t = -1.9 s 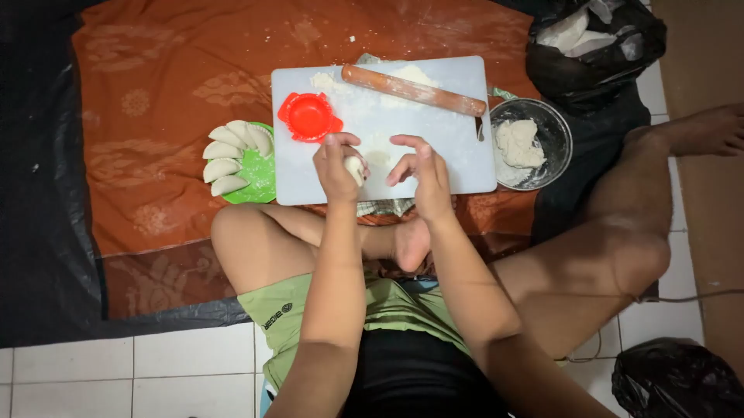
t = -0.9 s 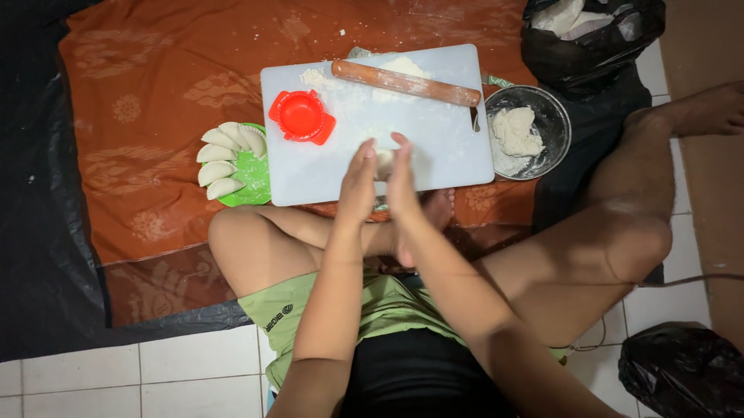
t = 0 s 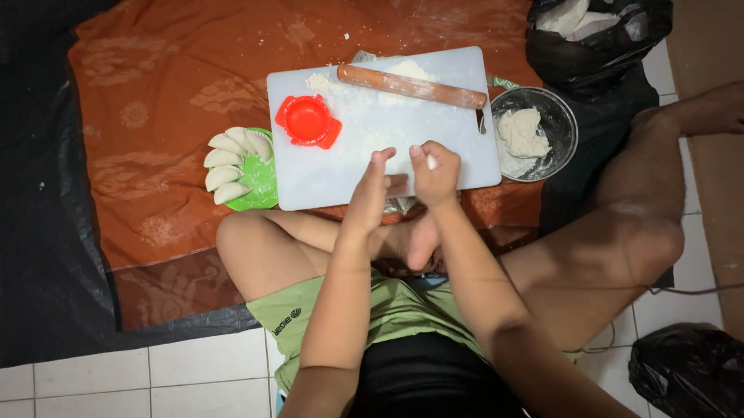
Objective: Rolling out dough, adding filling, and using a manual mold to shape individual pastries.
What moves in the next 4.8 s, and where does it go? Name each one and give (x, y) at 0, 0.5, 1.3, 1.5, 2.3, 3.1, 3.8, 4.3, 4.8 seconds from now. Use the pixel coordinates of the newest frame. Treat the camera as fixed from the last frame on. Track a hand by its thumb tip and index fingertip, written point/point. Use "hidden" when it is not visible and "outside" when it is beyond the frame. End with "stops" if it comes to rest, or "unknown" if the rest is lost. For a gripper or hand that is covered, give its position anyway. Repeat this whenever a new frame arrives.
small piece of white dough: (431, 163) (360, 169) (404, 166) (404, 179) (340, 180) (404, 153) (380, 173) (417, 165) (369, 168)
left hand: (374, 151)/(395, 149) (343, 151)/(359, 146) (357, 146)/(386, 120) (363, 154)/(377, 147) (335, 154)/(344, 163) (393, 150)/(396, 135) (353, 141)/(366, 149) (396, 148)/(392, 138) (352, 140)/(377, 164)
right hand: (413, 144)/(415, 165) (405, 176)/(376, 142) (415, 148)/(398, 150) (412, 148)/(414, 149) (401, 160)/(377, 142) (435, 133)/(404, 135) (395, 177)/(364, 159) (429, 126)/(415, 156) (410, 155)/(385, 151)

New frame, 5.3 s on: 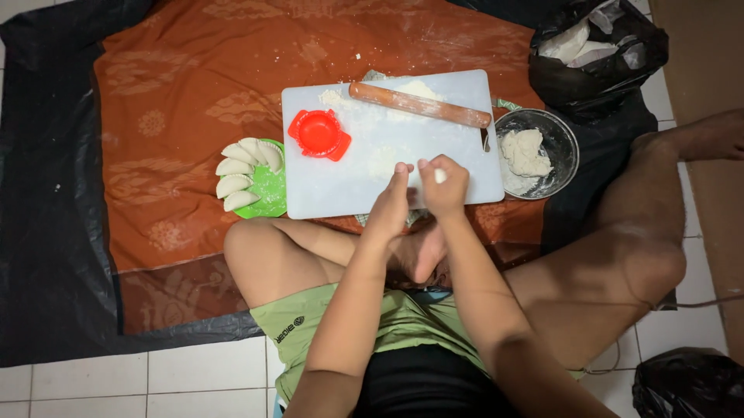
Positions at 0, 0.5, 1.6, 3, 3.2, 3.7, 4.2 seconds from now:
small piece of white dough: (439, 176) (357, 176) (356, 176) (350, 185) (357, 192) (447, 177) (351, 181)
left hand: (399, 165)/(412, 168) (365, 156)/(369, 166) (365, 169)/(368, 162) (355, 165)/(355, 171) (339, 164)/(354, 181) (385, 163)/(394, 164) (357, 159)/(366, 169)
right hand: (421, 157)/(425, 175) (420, 173)/(384, 148) (393, 167)/(388, 142) (407, 174)/(373, 166) (398, 191)/(374, 170) (431, 157)/(435, 184) (417, 175)/(382, 151)

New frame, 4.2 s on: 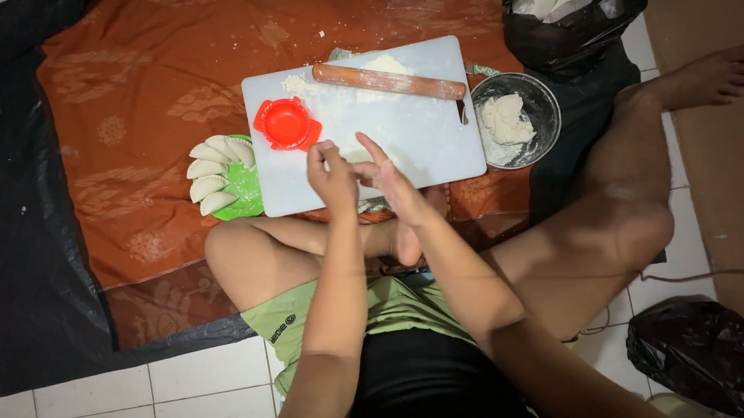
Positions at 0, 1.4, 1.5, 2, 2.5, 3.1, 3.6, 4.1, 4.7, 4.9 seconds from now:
small piece of white dough: (328, 167) (346, 176) (351, 177) (424, 159) (338, 162) (380, 165) (413, 168) (351, 175) (412, 170) (400, 159)
left hand: (331, 143)/(342, 152) (327, 149)/(342, 168) (320, 153)/(350, 168) (366, 150)/(375, 151) (346, 143)/(346, 140) (342, 138)/(364, 143) (387, 155)/(385, 142) (327, 151)/(358, 170) (375, 154)/(382, 151) (398, 160)/(384, 141)
right hand: (392, 156)/(356, 131) (408, 145)/(384, 141) (406, 163)/(376, 150) (409, 137)/(410, 167) (417, 141)/(370, 127) (380, 178)/(350, 162) (427, 128)/(421, 141) (386, 155)/(367, 151) (418, 129)/(411, 166) (423, 132)/(393, 156)

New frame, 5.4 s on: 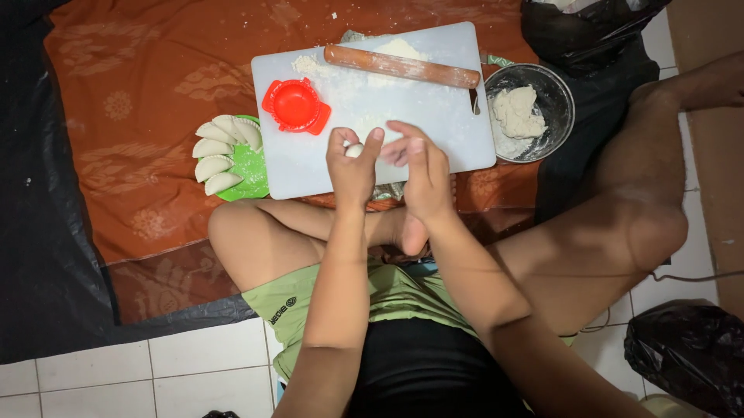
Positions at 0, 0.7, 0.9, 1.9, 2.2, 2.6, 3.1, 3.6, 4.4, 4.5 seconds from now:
small piece of white dough: (355, 151) (413, 153) (364, 136) hidden hidden hidden hidden hidden (392, 87) (394, 94)
left hand: (375, 129)/(355, 141) (393, 136)/(388, 125) (379, 132)/(365, 118) (309, 139)/(330, 134) (308, 142)/(328, 138) (320, 143)/(326, 140) (319, 146)/(325, 143) (317, 142)/(310, 135) (312, 140)/(311, 136) (316, 146)/(314, 139)
right hand: (419, 138)/(390, 124) (450, 114)/(423, 123) (419, 131)/(392, 113) (362, 111)/(379, 121) (353, 157)/(358, 130) (379, 141)/(374, 120) (371, 156)/(365, 133) (373, 141)/(360, 127) (377, 150)/(367, 133) (378, 148)/(366, 128)

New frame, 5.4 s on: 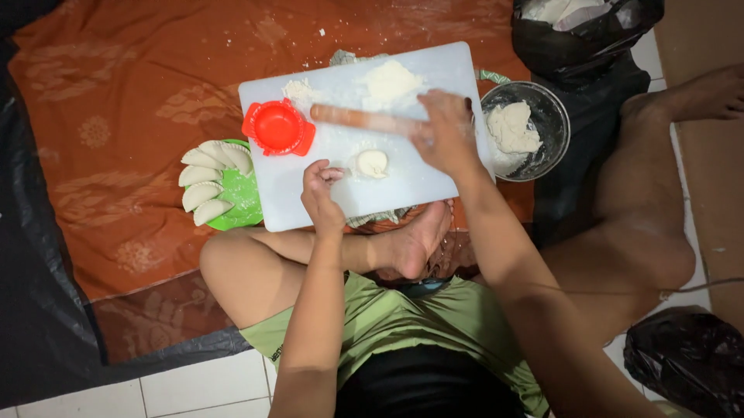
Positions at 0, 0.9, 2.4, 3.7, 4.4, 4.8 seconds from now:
small piece of white dough: (372, 164) (372, 164) (372, 164) (372, 164) (372, 164) (367, 129)
wooden rolling pin: (387, 123) (441, 76) (438, 75) (446, 67) (446, 73) (451, 77)
left hand: (307, 182)/(328, 162) (405, 140)/(375, 113) (447, 137)/(406, 110) (445, 202)/(424, 160) (434, 213)/(425, 168) (363, 132)/(350, 111)
right hand: (413, 137)/(419, 101) (458, 121)/(471, 103) stops

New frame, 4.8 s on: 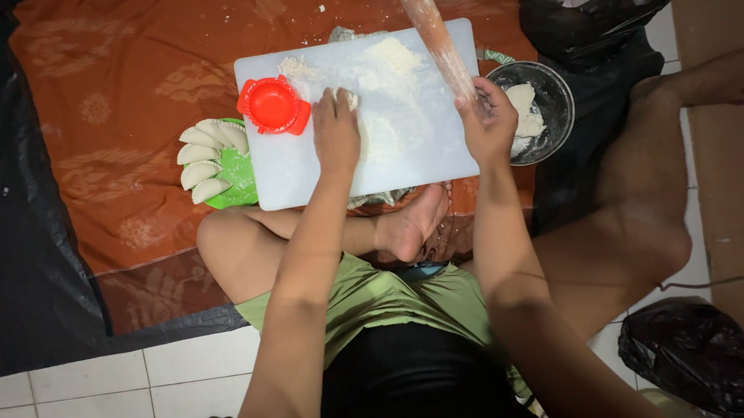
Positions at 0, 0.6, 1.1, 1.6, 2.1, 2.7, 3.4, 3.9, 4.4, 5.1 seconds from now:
small piece of white dough: (348, 102) (386, 136) (399, 137) (381, 126) stops
wooden rolling pin: (445, 55) (432, 41) (427, 48) (394, 111) (384, 120) (386, 122) (392, 126) (387, 103) (393, 156) (389, 150)
left hand: (355, 113)/(341, 91) (382, 138)/(377, 126) (395, 153)/(398, 133) (376, 149)/(364, 124) (350, 98)/(336, 64) (358, 97)/(334, 69) (372, 118)/(348, 81) (357, 62)/(333, 32) (377, 159)/(348, 121) (370, 150)/(333, 119)
right hand: (453, 100)/(470, 81) (450, 100)/(465, 81) (446, 102)/(462, 83) (432, 132)/(433, 111) (405, 92)/(410, 72) (409, 82)/(419, 58) (413, 93)/(420, 64) (407, 50)/(417, 28) (418, 148)/(424, 121) (421, 135)/(430, 110)

